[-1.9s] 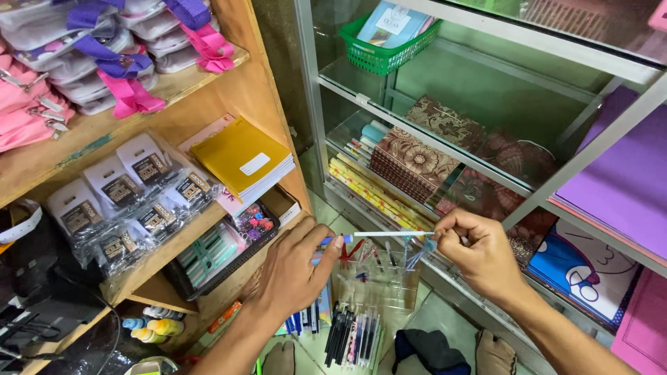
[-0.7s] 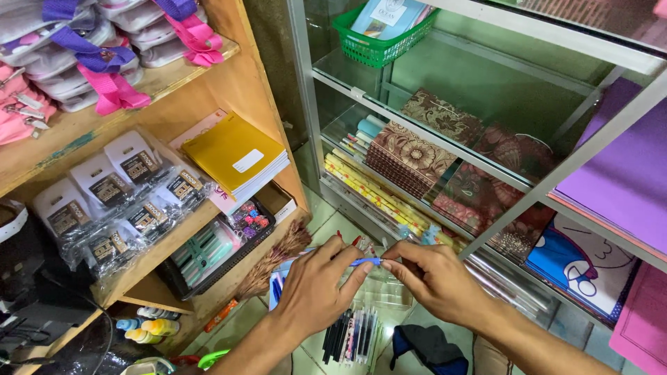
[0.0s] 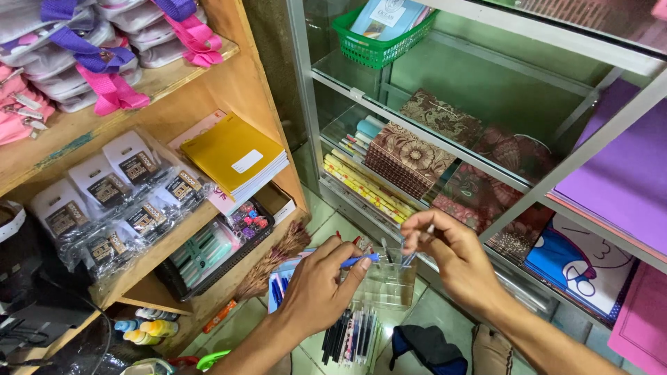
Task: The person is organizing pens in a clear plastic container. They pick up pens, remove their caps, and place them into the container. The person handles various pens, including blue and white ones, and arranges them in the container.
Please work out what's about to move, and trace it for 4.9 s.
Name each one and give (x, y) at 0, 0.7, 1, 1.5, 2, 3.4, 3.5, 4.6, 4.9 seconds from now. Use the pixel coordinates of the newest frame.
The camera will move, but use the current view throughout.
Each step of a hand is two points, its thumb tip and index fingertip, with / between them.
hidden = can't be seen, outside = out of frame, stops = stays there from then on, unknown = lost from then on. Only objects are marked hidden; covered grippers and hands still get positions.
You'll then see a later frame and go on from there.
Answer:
blue patterned pen: (349, 262) (348, 264) (350, 264) (356, 268) (361, 269) (359, 252) (353, 256) (344, 249) (345, 252)
left hand: (367, 262)/(357, 261) (366, 264)/(360, 254) (367, 265)/(361, 254) (371, 273)/(366, 258) (374, 277)/(369, 263) (366, 260)/(367, 256) (355, 247)/(360, 242) (335, 239)/(343, 235) (334, 238)/(344, 235)
right hand: (421, 235)/(403, 226) (401, 249)/(391, 240) (399, 254)/(394, 249) (390, 265)/(386, 256) (394, 261)/(398, 265) (396, 250)/(399, 263) (387, 272)/(386, 251) (385, 298)/(366, 282) (386, 301)/(366, 287)

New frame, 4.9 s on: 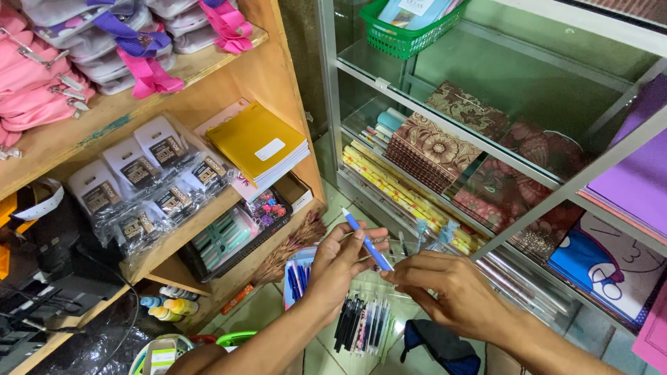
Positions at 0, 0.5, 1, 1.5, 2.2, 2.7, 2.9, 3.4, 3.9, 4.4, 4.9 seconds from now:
blue patterned pen: (368, 244) (388, 227) (405, 226) (397, 226) (400, 229) (389, 223) (387, 223) (387, 230) (382, 223) (375, 225) (382, 232)
left hand: (357, 230)/(367, 227) (352, 225)/(367, 222) (377, 243)/(383, 233) (376, 241)/(377, 228) (379, 240)/(380, 230) (368, 234)/(367, 224) (370, 235)/(367, 226) (376, 242)/(373, 234) (365, 232)/(364, 224) (365, 236)/(362, 229) (374, 244)/(373, 232)
right hand: (408, 295)/(389, 279) (444, 242)/(426, 226) (455, 218)/(451, 209) (446, 224)/(441, 216) (440, 230)/(437, 206) (448, 233)/(438, 215) (445, 238)/(434, 218) (449, 228)/(437, 212) (441, 235)/(432, 213) (443, 232)/(424, 217) (449, 231)/(425, 214)

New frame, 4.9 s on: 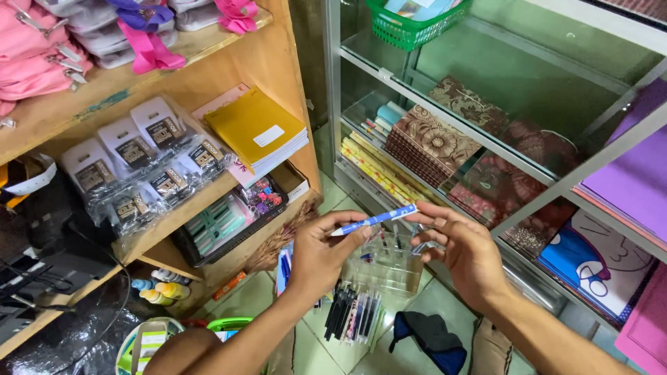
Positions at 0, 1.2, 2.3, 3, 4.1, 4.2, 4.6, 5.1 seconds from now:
blue patterned pen: (375, 220) (396, 222) (403, 242) (368, 235) (376, 237) (377, 237) (376, 238) (383, 241)
left hand: (367, 232)/(367, 220) (363, 234)/(366, 221) (388, 256)/(396, 250) (350, 207)/(356, 213) (365, 222)/(375, 211) (368, 221)/(379, 214) (368, 221)/(379, 217) (375, 227)/(383, 228)
right hand: (444, 220)/(420, 203) (442, 221)/(433, 210) (439, 217)/(440, 210) (398, 279)/(375, 264) (398, 283)/(378, 261) (394, 287)/(379, 269) (389, 292)/(376, 263) (394, 291)/(389, 278)

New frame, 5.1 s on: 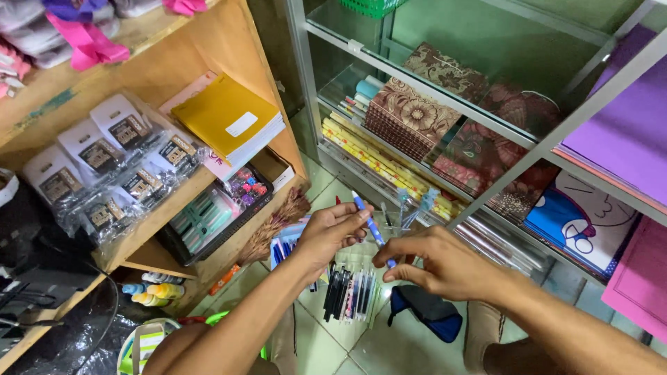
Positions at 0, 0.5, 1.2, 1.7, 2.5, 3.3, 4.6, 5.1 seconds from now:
blue patterned pen: (373, 229) (381, 233) (405, 222) (403, 228) stops
pale blue click pen: hidden hidden hidden hidden hidden hidden (362, 294) (384, 206)
left hand: (363, 216)/(372, 216) (375, 221)/(381, 228) (350, 225)/(354, 228) (339, 272)/(338, 265) (351, 300)/(350, 299) (358, 305)/(350, 297) (358, 287)/(355, 285) (391, 213)/(393, 202)
right hand: (385, 280)/(380, 266) (384, 276)/(382, 265) (409, 231)/(407, 228) (417, 238)/(419, 230) (388, 299)/(388, 294) (372, 282)/(377, 275) (389, 271)/(384, 264) (417, 193)/(406, 188)

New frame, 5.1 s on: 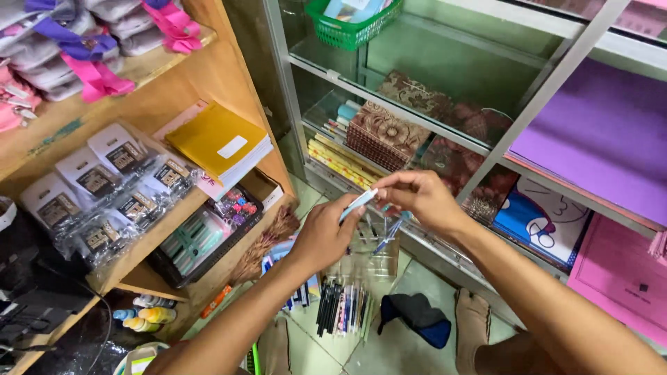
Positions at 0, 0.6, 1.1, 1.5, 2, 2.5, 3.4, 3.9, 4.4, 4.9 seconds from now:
pale blue click pen: (355, 205) (353, 224) (350, 218) (343, 228) (347, 232) (359, 243) (361, 230) (368, 226) (369, 225) (359, 209)
left hand: (360, 209)/(362, 201) (353, 230)/(357, 215) (352, 226)/(349, 211) (340, 211)/(350, 242) (340, 214)/(341, 246) (352, 223)/(352, 256) (358, 228)/(365, 240) (364, 228)/(383, 227) (364, 227)/(384, 227) (349, 220)/(357, 199)
right hand: (384, 192)/(374, 188) (373, 226)/(371, 225) (379, 221)/(373, 217) (372, 230)/(370, 226) (370, 218)/(357, 220) (368, 226)/(360, 249) (373, 216)/(367, 218) (380, 208)/(371, 212) (382, 206)/(370, 210) (380, 209)/(374, 205)

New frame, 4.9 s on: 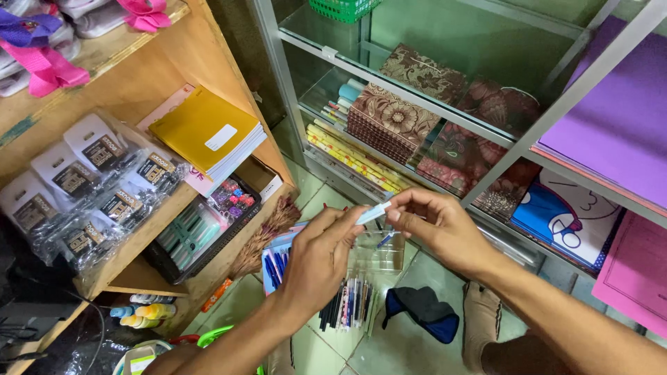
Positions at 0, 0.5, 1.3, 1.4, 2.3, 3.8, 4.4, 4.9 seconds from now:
pale blue click pen: (366, 218) (375, 220) (375, 218) (375, 218) (350, 212) (334, 241) (304, 222) (331, 205)
left hand: (354, 232)/(365, 207) (353, 240)/(370, 204) (365, 235)/(374, 208) (366, 235)/(376, 208) (349, 222)/(358, 207) (328, 207)/(324, 254) (260, 186)/(289, 223) (315, 200)/(330, 192)
right hand: (391, 218)/(383, 211) (385, 224)/(384, 232) (389, 218)/(389, 226) (390, 219)/(390, 226) (392, 225)/(388, 174) (374, 257)/(355, 210) (353, 273)/(350, 274) (383, 206)/(381, 240)

